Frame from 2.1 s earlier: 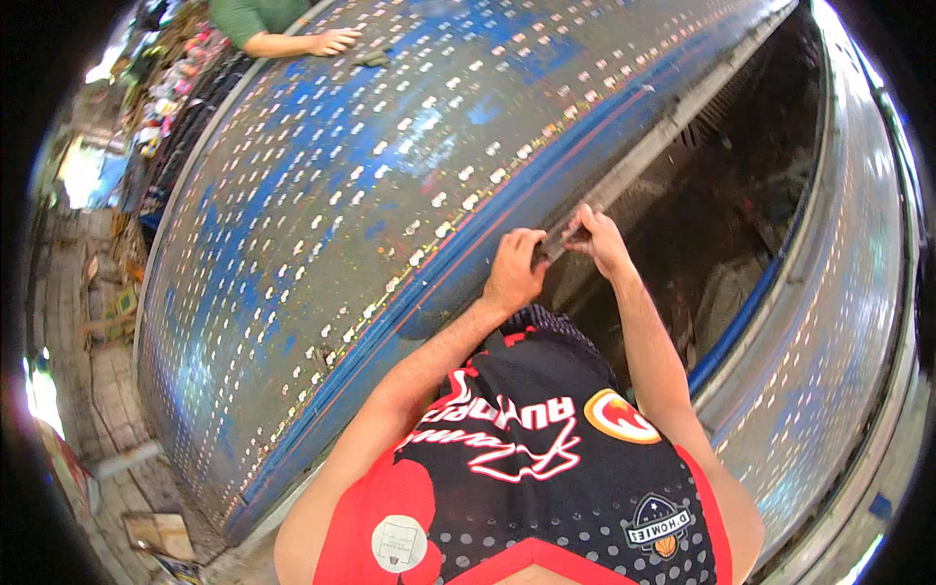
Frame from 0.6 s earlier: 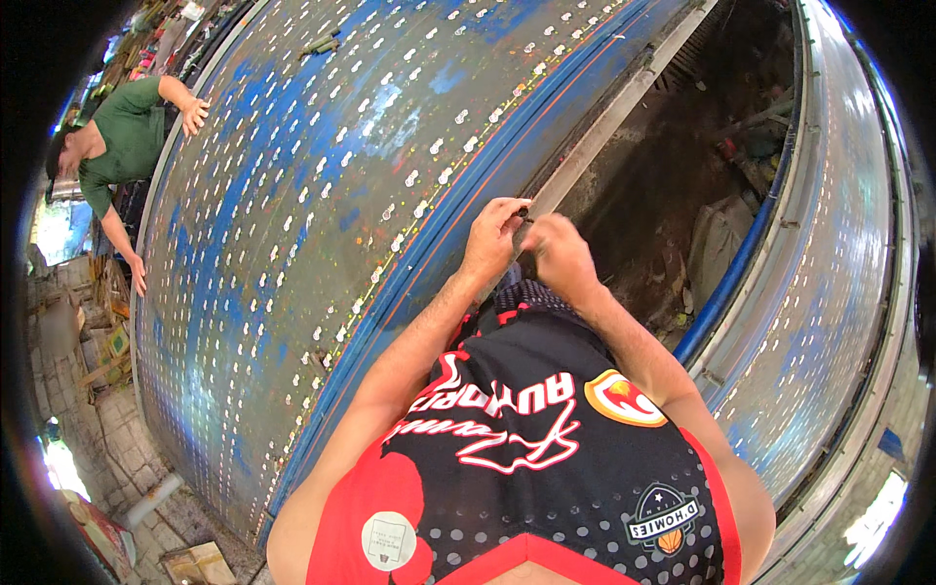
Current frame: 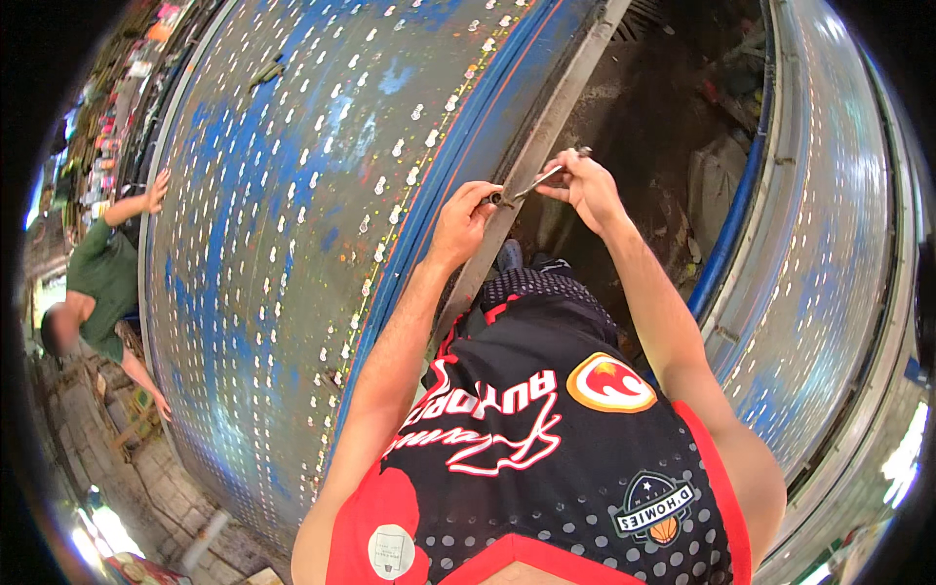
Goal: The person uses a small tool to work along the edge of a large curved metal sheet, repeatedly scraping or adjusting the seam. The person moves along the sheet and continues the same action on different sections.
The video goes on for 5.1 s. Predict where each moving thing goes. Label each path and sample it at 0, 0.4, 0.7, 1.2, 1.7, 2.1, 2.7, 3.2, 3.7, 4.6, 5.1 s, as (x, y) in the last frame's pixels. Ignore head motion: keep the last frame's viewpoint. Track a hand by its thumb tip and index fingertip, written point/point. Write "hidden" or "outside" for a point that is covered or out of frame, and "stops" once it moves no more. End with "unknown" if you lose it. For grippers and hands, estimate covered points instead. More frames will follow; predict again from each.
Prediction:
small silver wrench: (548, 174) (540, 171) (542, 175) (523, 174) (545, 182) (541, 205) hidden hidden hidden (562, 209) (558, 176)
left hand: (490, 205)/(501, 187) (492, 204)/(498, 184) (498, 208)/(499, 183) (498, 204)/(498, 182) (499, 204)/(498, 182) (505, 210)/(499, 179) (517, 202)/(499, 181) (516, 207)/(503, 181) (515, 204)/(504, 179) (510, 208)/(505, 181) (514, 212)/(503, 179)
right hand: (568, 153)/(554, 166) (557, 148)/(548, 160) (556, 154)/(549, 165) (518, 164)/(517, 175) (537, 187)/(542, 200) (539, 213)/(542, 209) (527, 192)/(529, 179) (532, 213)/(539, 206) (531, 206)/(538, 199) (561, 201)/(556, 202) (567, 158)/(562, 157)

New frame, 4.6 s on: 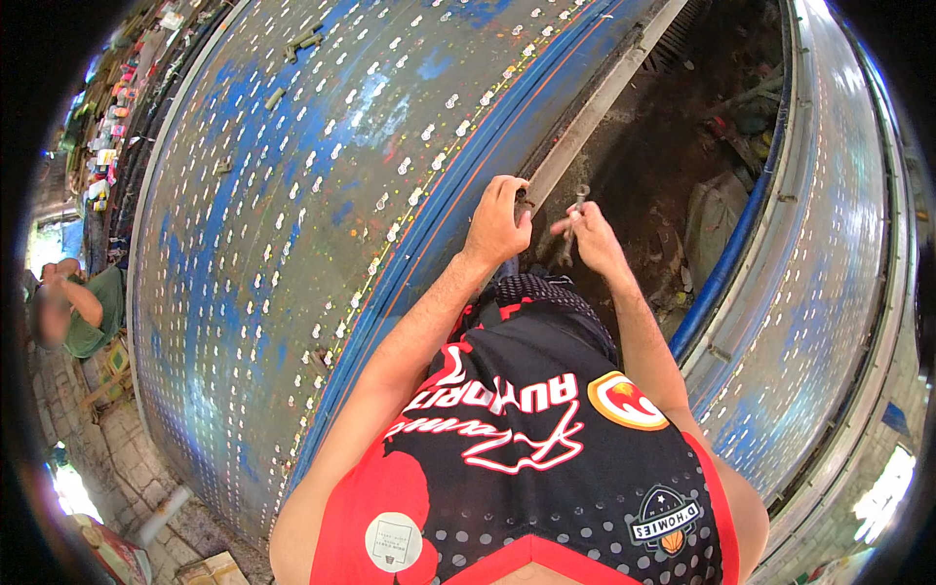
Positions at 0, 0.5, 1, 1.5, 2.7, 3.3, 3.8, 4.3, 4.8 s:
small silver wrench: (573, 219) (575, 186) (572, 176) (565, 188) (579, 203) (563, 198) (549, 202) (553, 204) (565, 198)
right hand: (574, 211)/(569, 212) (585, 170)/(581, 169) (573, 164)/(574, 158) (553, 187)/(552, 182) (584, 191)/(583, 185) (574, 184)/(569, 189) (562, 192)/(558, 194) (566, 193)/(562, 196) (576, 184)/(573, 192)

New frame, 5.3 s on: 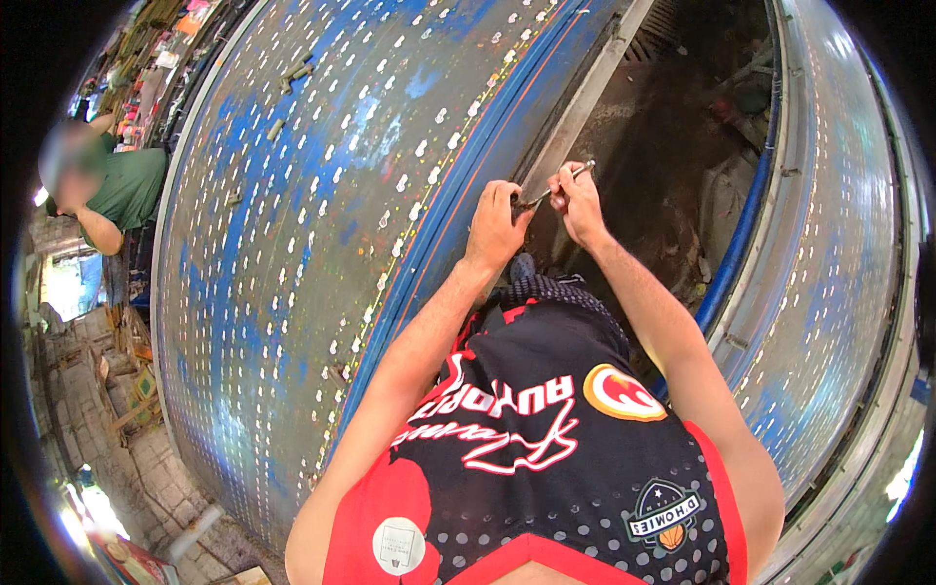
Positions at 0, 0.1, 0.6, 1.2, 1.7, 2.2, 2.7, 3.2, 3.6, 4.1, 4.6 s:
small silver wrench: (563, 181) (567, 190) (568, 195) (565, 181) (547, 186) (553, 173) (555, 173) (548, 185) (538, 208) (525, 248) (553, 250)
right hand: (564, 166)/(563, 173) (571, 173)/(568, 180) (578, 180)/(576, 187) (563, 168)/(563, 174) (534, 188)/(534, 183) (545, 166)/(541, 162) (545, 168)/(540, 166) (536, 188)/(533, 184) (532, 212)/(522, 205) (528, 246)/(509, 237) (554, 266)/(530, 251)

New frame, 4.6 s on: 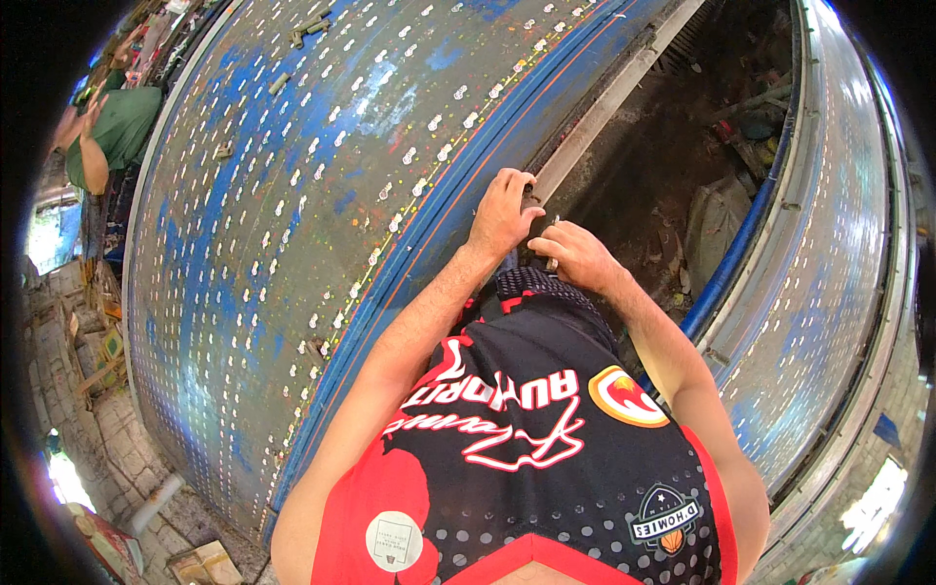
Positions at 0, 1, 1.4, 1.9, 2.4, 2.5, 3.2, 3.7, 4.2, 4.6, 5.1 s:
small silver wrench: (554, 246) (602, 198) (605, 176) (583, 176) (552, 191) (549, 195) (555, 182) (555, 185) (532, 226) (530, 233) (592, 183)
right hand: (552, 261)/(532, 244) (600, 202)/(590, 189) (625, 172)/(605, 171) (596, 167)/(582, 170) (562, 178)/(554, 186) (559, 179)/(552, 187) (561, 169)/(552, 181) (551, 194)/(549, 187) (532, 271)/(531, 265) (529, 272)/(526, 265) (609, 167)/(601, 172)

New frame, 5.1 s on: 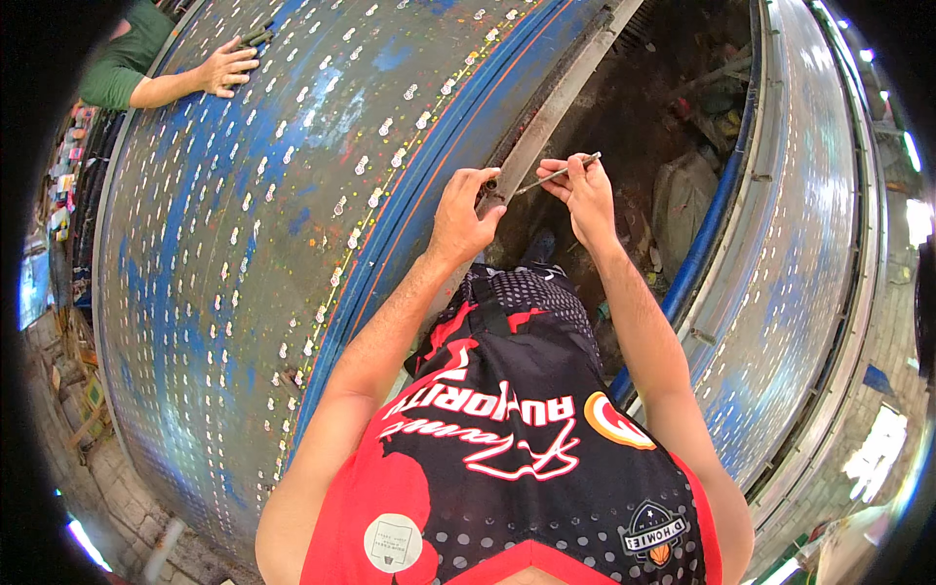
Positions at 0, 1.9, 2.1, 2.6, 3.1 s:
small silver wrench: (557, 174) (557, 179) (537, 176) (524, 193) (606, 168)
small dark metal clamp: (490, 192) (488, 189) (488, 188) (492, 184) (371, 114)
left hand: (500, 208)/(496, 171) (479, 195)/(494, 178) (483, 194)/(495, 175) (490, 189)/(495, 172) (382, 135)/(376, 115)
right hand: (573, 155)/(565, 162) (574, 164)/(566, 170) (548, 159)/(541, 167) (520, 199)/(519, 197) (606, 166)/(606, 165)

